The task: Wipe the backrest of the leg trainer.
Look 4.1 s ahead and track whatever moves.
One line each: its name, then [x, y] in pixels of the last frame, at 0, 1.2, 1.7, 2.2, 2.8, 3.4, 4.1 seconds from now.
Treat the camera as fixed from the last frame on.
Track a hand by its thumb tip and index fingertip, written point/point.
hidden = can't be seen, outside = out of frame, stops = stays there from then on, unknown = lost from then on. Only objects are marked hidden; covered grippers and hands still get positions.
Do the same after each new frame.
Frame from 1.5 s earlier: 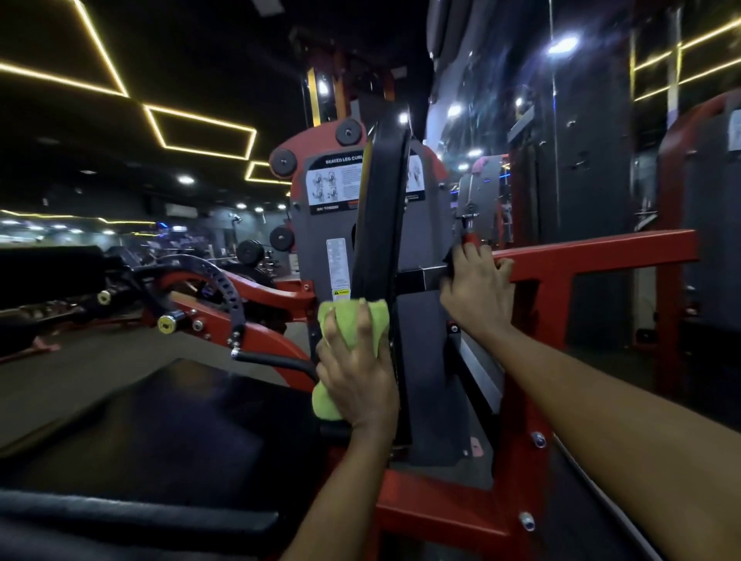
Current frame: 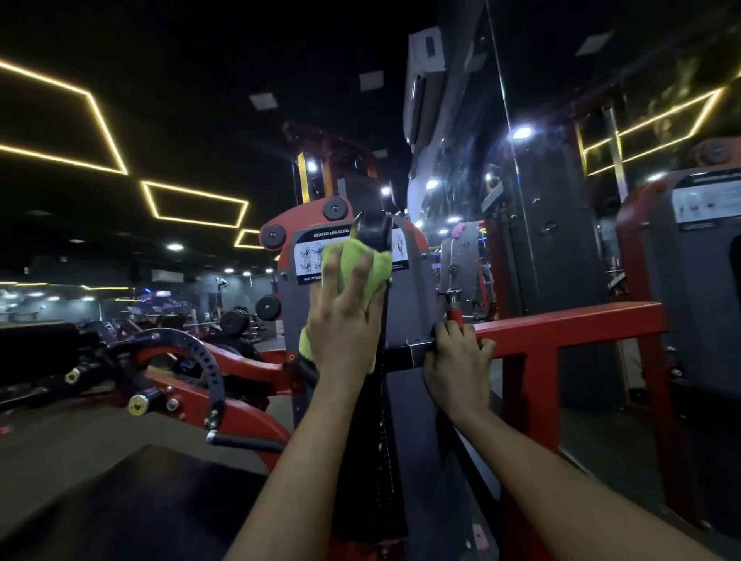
green microfiber cloth: [345, 283] hidden hidden [347, 399] [350, 438] [356, 367] [363, 251]

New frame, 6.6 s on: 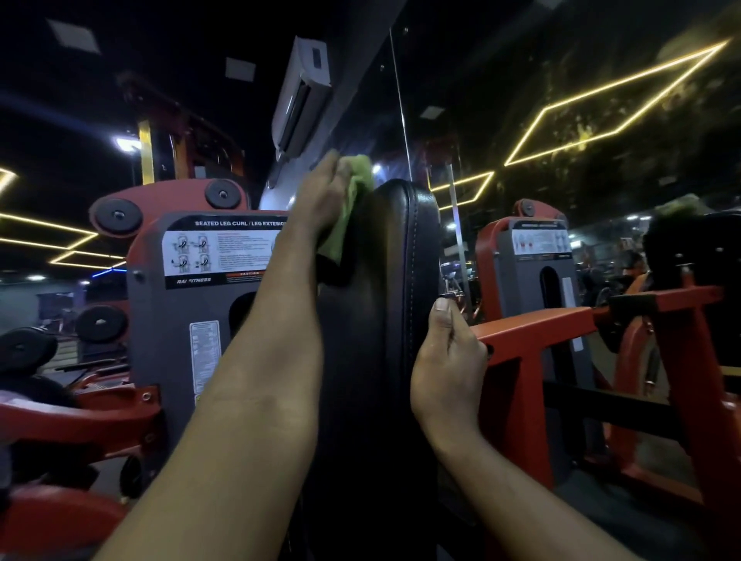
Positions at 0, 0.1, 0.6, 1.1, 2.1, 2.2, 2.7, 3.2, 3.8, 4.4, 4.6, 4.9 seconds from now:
green microfiber cloth: [345, 208] [395, 173] [378, 235] [371, 281] [367, 382] [365, 338] [370, 407] [366, 386] [320, 330] [304, 123] [273, 39] [182, 4]
left hand: [350, 166]/[352, 181] [387, 152]/[383, 165] [424, 166]/[413, 158] [454, 259]/[444, 235] [432, 370]/[435, 332] [436, 322]/[435, 286] [425, 388]/[436, 349] [435, 356]/[417, 320] [305, 261]/[305, 268] [302, 79]/[312, 85] [283, 2]/[298, 28] outside
right hand: [442, 301]/[421, 341] [444, 299]/[424, 339] [440, 303]/[424, 299] [453, 303]/[428, 328] [465, 371]/[447, 321] [475, 381]/[452, 327] [478, 384]/[461, 339] [476, 388]/[459, 333] [470, 334]/[463, 341] [447, 147]/[427, 139] [365, 103]/[340, 82] [240, 20]/[261, 31]

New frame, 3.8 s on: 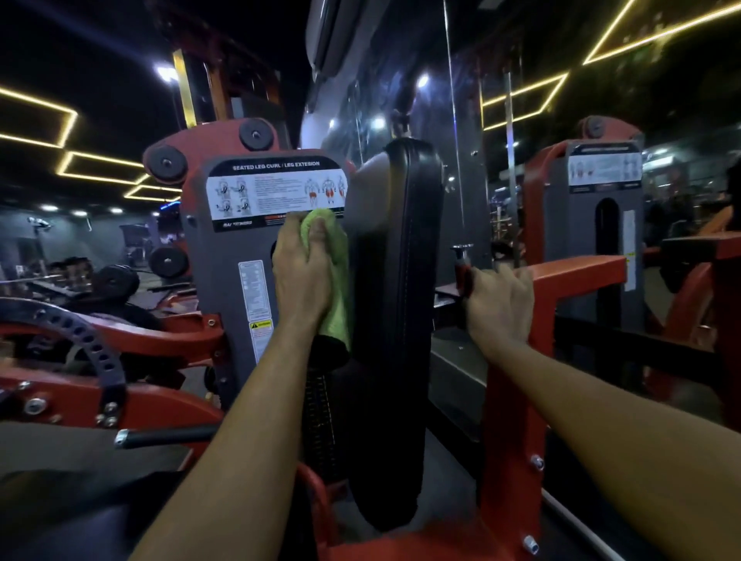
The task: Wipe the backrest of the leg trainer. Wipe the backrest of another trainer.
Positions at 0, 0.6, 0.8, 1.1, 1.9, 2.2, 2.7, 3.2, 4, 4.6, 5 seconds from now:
green microfiber cloth: [331, 283] [304, 85] [263, 0] outside [73, 22] outside hidden hidden hidden hidden hidden
left hand: [314, 223]/[317, 227] [303, 29]/[315, 33] outside outside [17, 14]/[83, 59] outside unknown
right hand: [477, 285]/[470, 292] [461, 90]/[439, 82] [367, 53]/[344, 25] outside outside outside unknown

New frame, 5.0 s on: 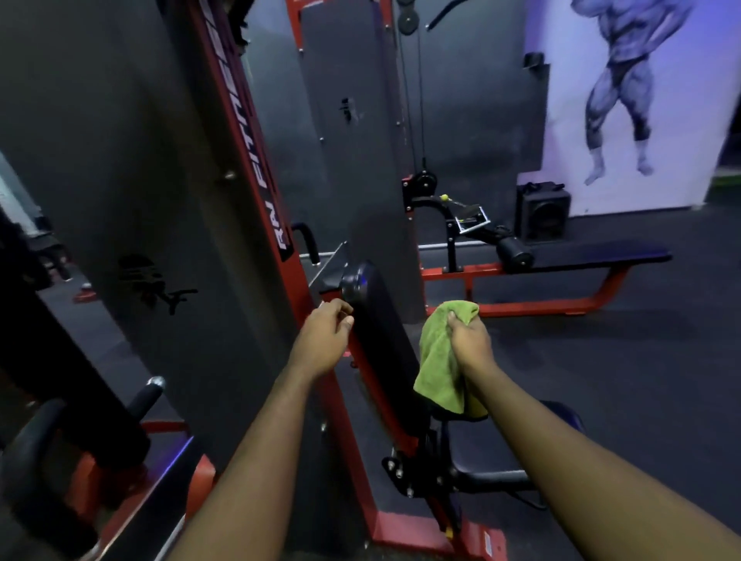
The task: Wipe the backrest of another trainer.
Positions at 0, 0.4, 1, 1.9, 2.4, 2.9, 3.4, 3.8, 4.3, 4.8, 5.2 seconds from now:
green microfiber cloth: [447, 361] [385, 318] [376, 296] [379, 295] [380, 295] [392, 315] [390, 314] [397, 322] [396, 313] [392, 300] [409, 341]
left hand: [348, 320]/[353, 315] [342, 274]/[347, 268] [342, 263]/[352, 262] [346, 260]/[350, 259] [350, 260]/[357, 254] [350, 257]/[357, 258] stops
right hand: [447, 312]/[444, 315] [372, 283]/[375, 292] [364, 252]/[373, 254] [364, 252]/[368, 257] [368, 255]/[366, 269] [384, 275]/[381, 289] [384, 272]/[383, 286] [387, 301]/[387, 297] [383, 306]/[385, 291] [375, 291]/[380, 276] [399, 298]/[397, 312]

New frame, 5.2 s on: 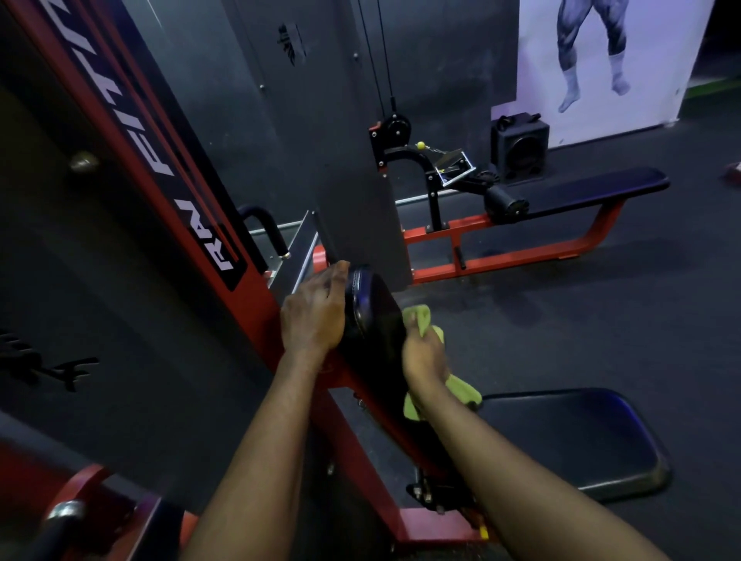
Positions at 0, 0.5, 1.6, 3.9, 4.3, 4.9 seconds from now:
green microfiber cloth: [435, 368] [446, 383] [454, 404] [442, 377] [432, 360] [418, 323]
right hand: [415, 310]/[410, 324] [427, 351]/[422, 350] [440, 371]/[446, 373] [413, 343]/[417, 357] [412, 326]/[406, 350] [397, 278]/[389, 307]

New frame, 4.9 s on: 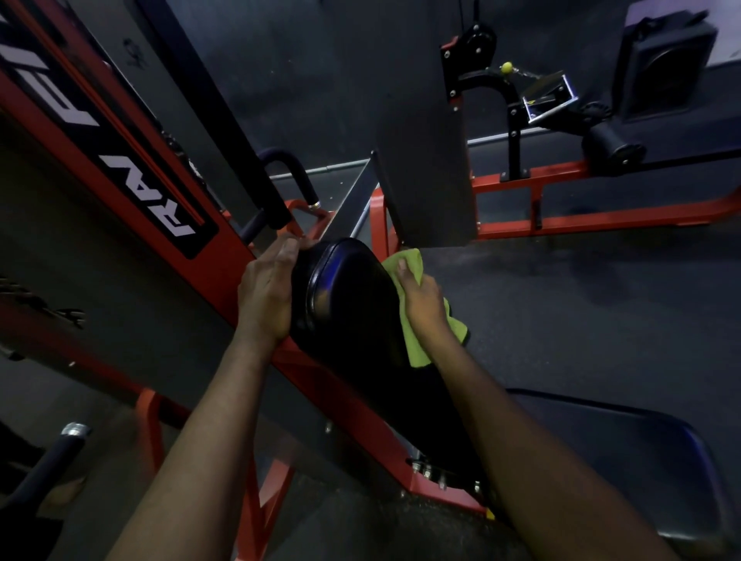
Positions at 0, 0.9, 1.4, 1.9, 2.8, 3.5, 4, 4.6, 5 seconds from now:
green microfiber cloth: [417, 310] [413, 305] [384, 268] [330, 298] [339, 292] [322, 317] [314, 336] [326, 371] [363, 429]
left hand: [284, 237]/[321, 243] [284, 243]/[311, 256] [280, 242]/[298, 262] [282, 260]/[293, 255] [281, 257]/[290, 252] [281, 259]/[275, 265] [274, 264]/[282, 261] [311, 239]/[333, 248] [305, 240]/[331, 252]
right hand: [396, 255]/[389, 285] [394, 263]/[391, 286] [357, 214]/[358, 242] [265, 259]/[287, 267] [279, 240]/[307, 244] [267, 254]/[304, 246] [261, 311]/[286, 268] [277, 337]/[296, 284] [339, 383]/[386, 369]

